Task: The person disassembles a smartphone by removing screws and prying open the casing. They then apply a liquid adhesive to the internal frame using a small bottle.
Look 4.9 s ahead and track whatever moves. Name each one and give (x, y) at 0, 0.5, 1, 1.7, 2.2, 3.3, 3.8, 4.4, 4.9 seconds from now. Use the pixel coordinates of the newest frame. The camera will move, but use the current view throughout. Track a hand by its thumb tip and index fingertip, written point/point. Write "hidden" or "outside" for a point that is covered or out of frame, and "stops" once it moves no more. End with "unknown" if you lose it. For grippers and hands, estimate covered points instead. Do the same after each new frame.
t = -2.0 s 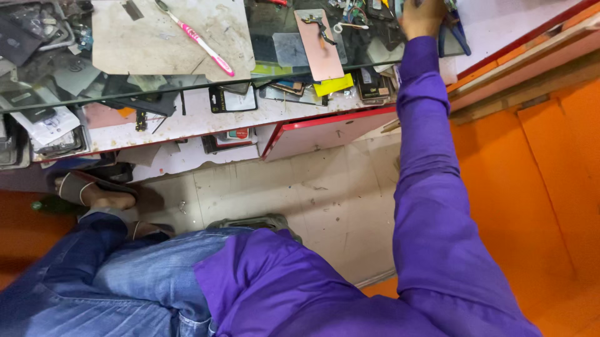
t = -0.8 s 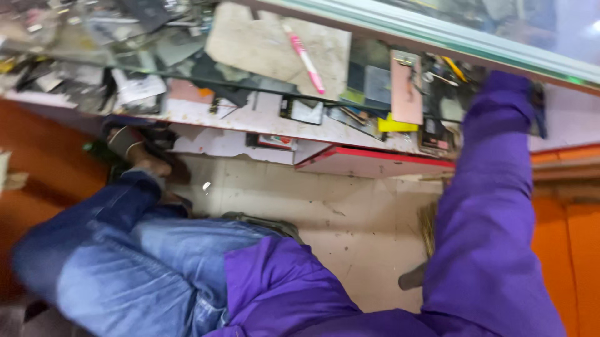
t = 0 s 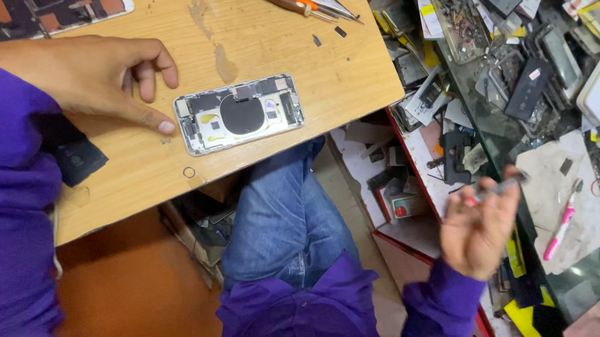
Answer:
metal precision screwdriver with round cap: (495, 189) (297, 32) (290, 35) (290, 42) (284, 61) (279, 53) (286, 46) (354, 3) outside
left hand: (161, 130)/(159, 84) (171, 136)/(164, 94) (180, 139)/(166, 101) (184, 137)/(170, 102) (183, 137)/(169, 100) (181, 138)/(168, 101) (181, 138)/(168, 100) (184, 138)/(172, 99) (187, 143)/(168, 101)
right hand: (496, 199)/(511, 178) (282, 60)/outside (277, 69)/outside (278, 71)/(293, 1) (284, 77)/(287, 29) (273, 76)/(295, 21) (285, 74)/(308, 17) outside (345, 29)/outside

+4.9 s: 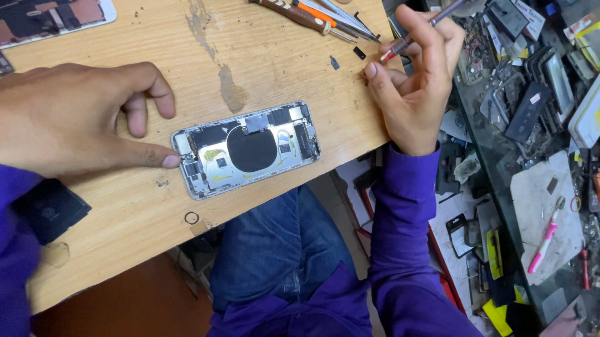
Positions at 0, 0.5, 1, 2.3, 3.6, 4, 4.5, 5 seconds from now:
metal precision screwdriver with round cap: (420, 30) (412, 32) (410, 37) (390, 46) (359, 36) (373, 17) hidden hidden
right hand: (371, 61)/(400, 15) (360, 67)/(390, 19) (361, 68)/(393, 20) (371, 73)/(367, 66) (361, 75)/(360, 68) (380, 59)/(382, 58) (313, 47)/(314, 36) (299, 40)/(301, 30)

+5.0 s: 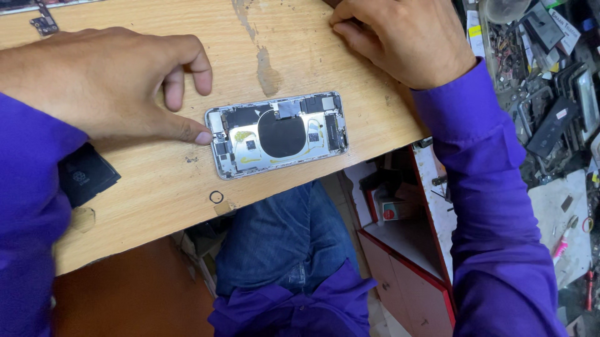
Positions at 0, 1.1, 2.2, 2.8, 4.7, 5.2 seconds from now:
metal precision screwdriver with round cap: hidden hidden (403, 126) (402, 119) (414, 119) (410, 126)
left hand: (202, 143)/(188, 90) (204, 145)/(192, 91) (254, 114)/(246, 89) (329, 125)/(329, 103) unknown
right hand: (346, 32)/(349, 22) (365, 8)/(361, 10) (374, 120)/(469, 122) (372, 119)/(463, 105) (388, 114)/(482, 109) (380, 117)/(483, 127)

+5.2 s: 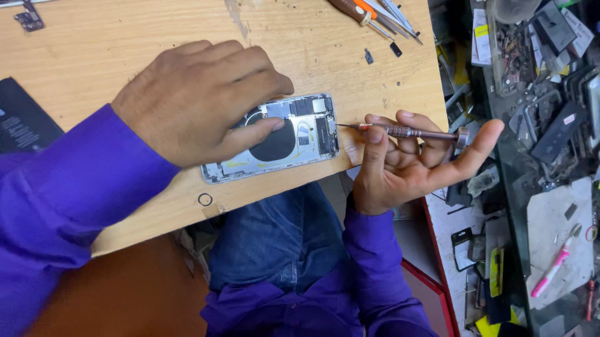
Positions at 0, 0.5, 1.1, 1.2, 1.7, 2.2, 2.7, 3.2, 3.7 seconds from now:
metal precision screwdriver with round cap: (412, 133) (408, 135) (398, 135) (396, 137) (402, 142) (411, 145) (431, 139) (398, 116) (388, 122)
black phone speaker module: (307, 107) (307, 107) (307, 107) (307, 107) (307, 107) (322, 106) (326, 90) (327, 106) (329, 108)
left hand: (274, 123)/(276, 91) (266, 125)/(278, 102) (268, 100)/(263, 105) (269, 100)/(265, 102) (270, 100)/(282, 94) (280, 104)/(299, 91) (297, 97)/(297, 75) (291, 94)/(286, 94) (293, 99)/(290, 99)
right hand: (381, 122)/(494, 139) (377, 121)/(489, 139) (364, 126)/(463, 141) (363, 127)/(462, 141) (372, 129)/(475, 152) (383, 129)/(487, 154) (412, 132)/(501, 145) (368, 114)/(368, 97) (350, 126)/(356, 108)

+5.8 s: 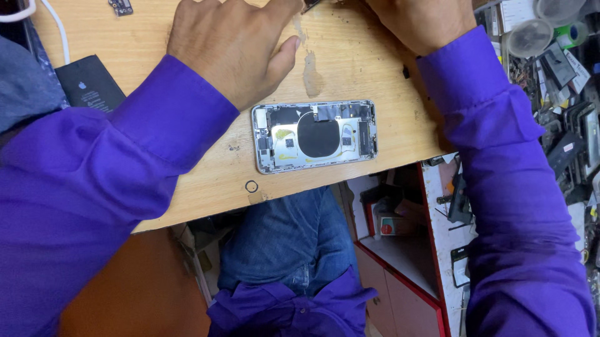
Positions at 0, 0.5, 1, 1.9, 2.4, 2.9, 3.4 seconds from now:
metal precision screwdriver with round cap: hidden hidden (416, 17) (458, 187) (481, 137) (476, 109) (384, 96)
left hand: (295, 39)/outside (304, 57)/outside (310, 58)/outside (317, 60)/(302, 19) (325, 126)/(320, 89) (319, 126)/(323, 90) (317, 124)/(319, 91)

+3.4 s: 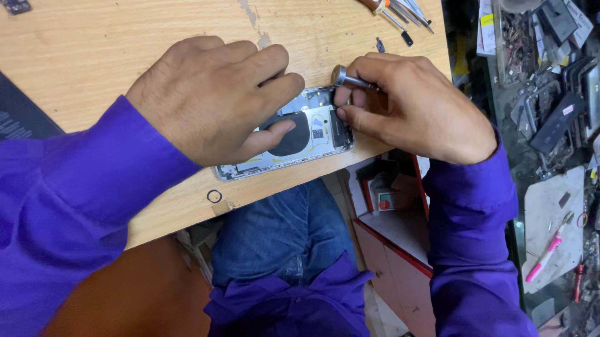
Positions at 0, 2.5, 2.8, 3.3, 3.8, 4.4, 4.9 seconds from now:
small orange screwdriver: (386, 3) hidden (439, 60) (382, 89) (377, 90) (362, 106) (353, 106)

